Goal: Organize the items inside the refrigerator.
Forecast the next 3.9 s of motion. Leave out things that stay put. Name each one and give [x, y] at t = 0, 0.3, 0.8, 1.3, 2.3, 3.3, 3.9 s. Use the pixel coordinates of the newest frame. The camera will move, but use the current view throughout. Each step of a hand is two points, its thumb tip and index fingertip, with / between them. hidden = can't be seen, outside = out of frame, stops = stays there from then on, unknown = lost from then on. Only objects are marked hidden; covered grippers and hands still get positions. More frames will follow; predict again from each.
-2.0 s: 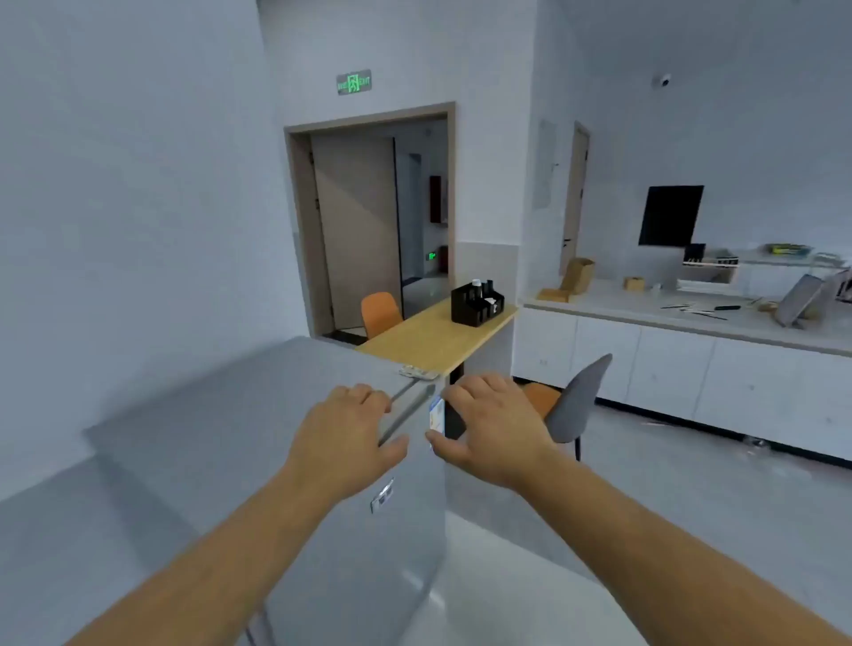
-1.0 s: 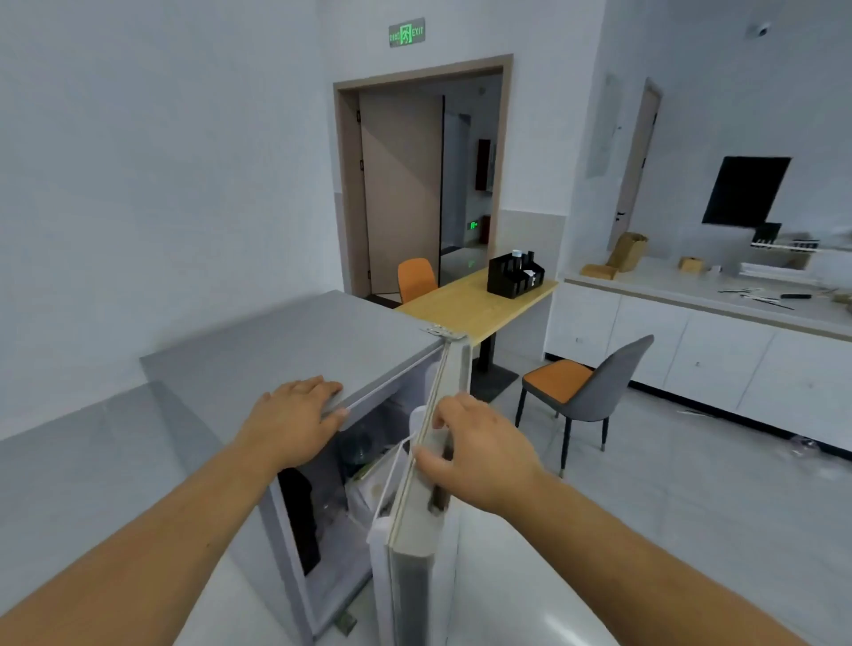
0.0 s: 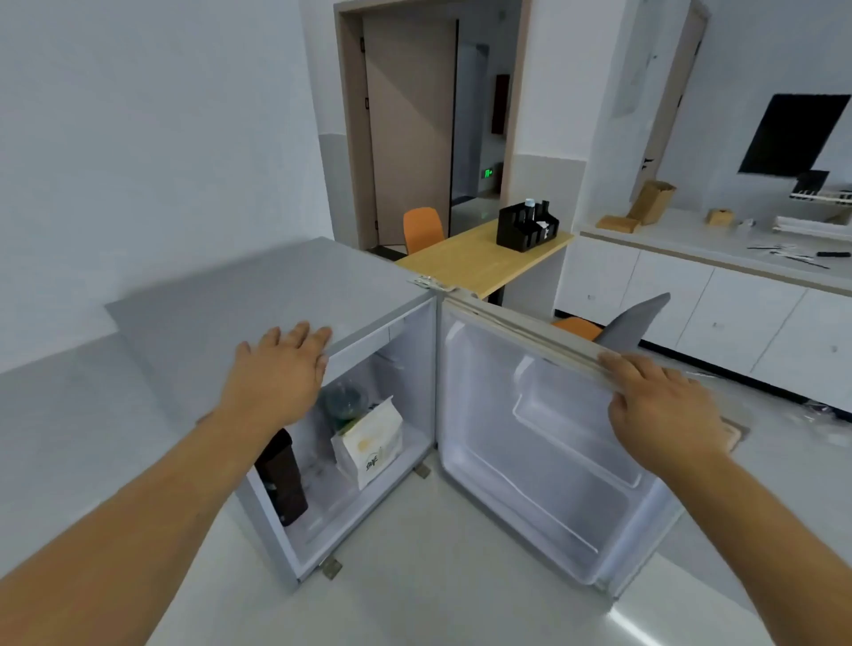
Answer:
grey mini fridge door: [559, 446] [394, 410] stops
white package with yellow label: [369, 444] [369, 444] [367, 424] [381, 400] stops
clear plastic cup: hidden hidden hidden hidden [370, 454] [312, 455] [359, 444]
left hand: [321, 355]/[320, 326] [369, 426]/[363, 431] [364, 448]/[361, 443] [412, 441]/[401, 419] [355, 459]/[354, 459] [324, 471]/[329, 473] [354, 452]/[359, 449]
right hand: [626, 394]/[612, 358] [443, 394]/[442, 397] [366, 420]/[368, 428] [392, 384]/[391, 386] [390, 450]/[387, 450] [325, 467]/[323, 433] [363, 455]/[360, 421]

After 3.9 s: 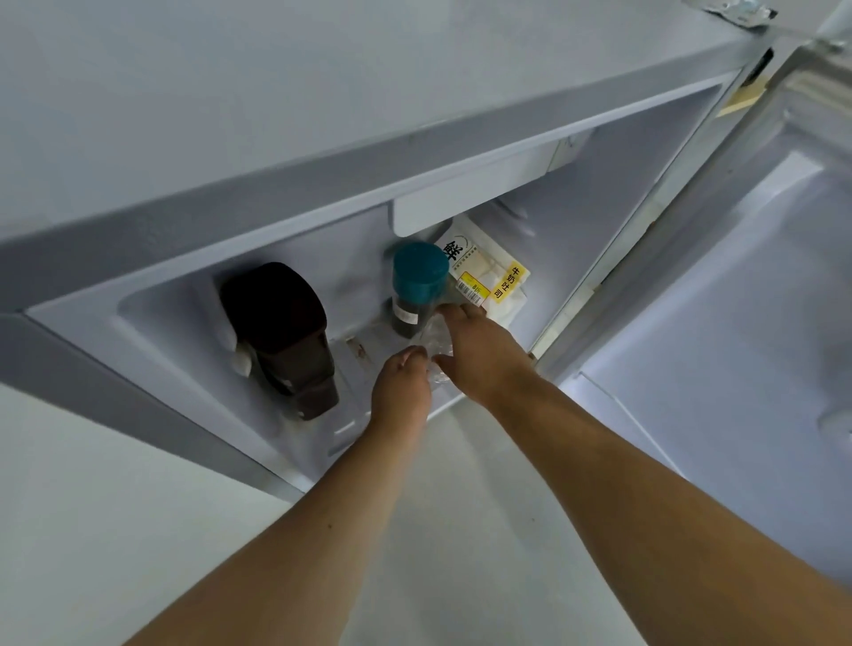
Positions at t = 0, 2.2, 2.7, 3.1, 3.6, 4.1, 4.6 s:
dark brown container: [280, 320] [369, 308] [378, 324] stops
dark brown container: [310, 394] [310, 394] [288, 357] [318, 346] [333, 362] stops
clear plastic cup: [433, 344] [438, 332] [438, 332] [438, 332] [445, 349] [452, 343] [493, 379]
clear plastic cup: hidden hidden hidden hidden hidden [422, 372] [435, 359]
left hand: [421, 354]/[429, 350] [378, 411]/[362, 379] [313, 401]/[297, 367] [340, 406]/[320, 387] [427, 333]/[434, 341] [413, 369]/[420, 370] [449, 392]/[423, 359]
right hand: [433, 359]/[437, 305] [354, 363]/[334, 320] [300, 386]/[283, 348] [353, 348]/[346, 327] [462, 323]/[457, 360] [431, 364]/[462, 315] [471, 401]/[496, 339]

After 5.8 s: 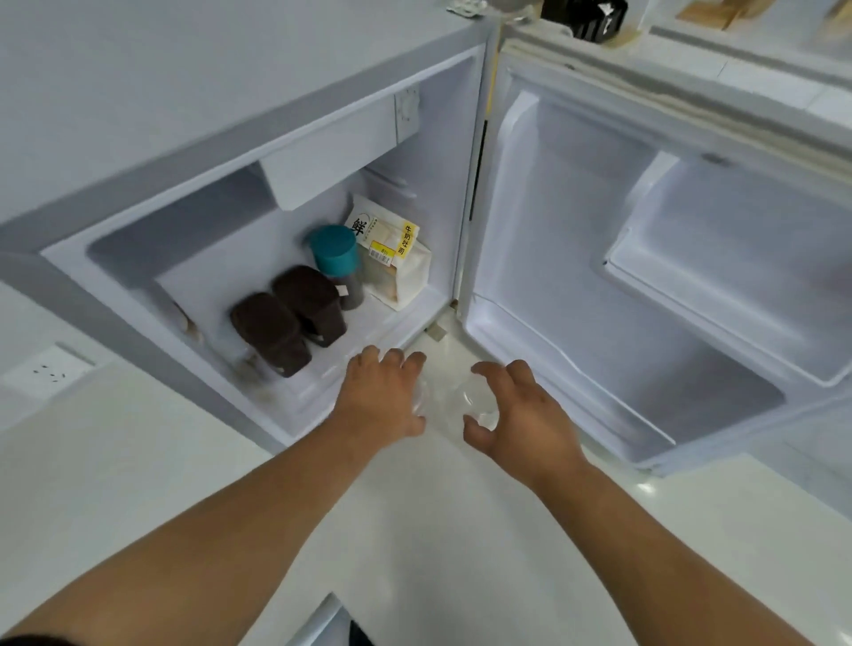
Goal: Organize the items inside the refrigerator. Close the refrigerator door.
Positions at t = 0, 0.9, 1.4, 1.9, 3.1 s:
grey mini fridge door: [639, 266] [639, 266] [639, 266] [639, 266] [576, 320]
clear plastic cup: [475, 402] [209, 531] [192, 516] hidden hidden
clear plastic cup: [413, 392] [189, 525] [190, 519] hidden hidden
left hand: [424, 422]/[414, 358] [197, 559]/[195, 483] [188, 548]/[198, 483] [249, 478]/[257, 461] [274, 78]/[266, 57]
right hand: [466, 425]/[477, 373] [249, 536]/[252, 479] [227, 529]/[238, 480] [287, 461]/[318, 425] outside/[785, 218]

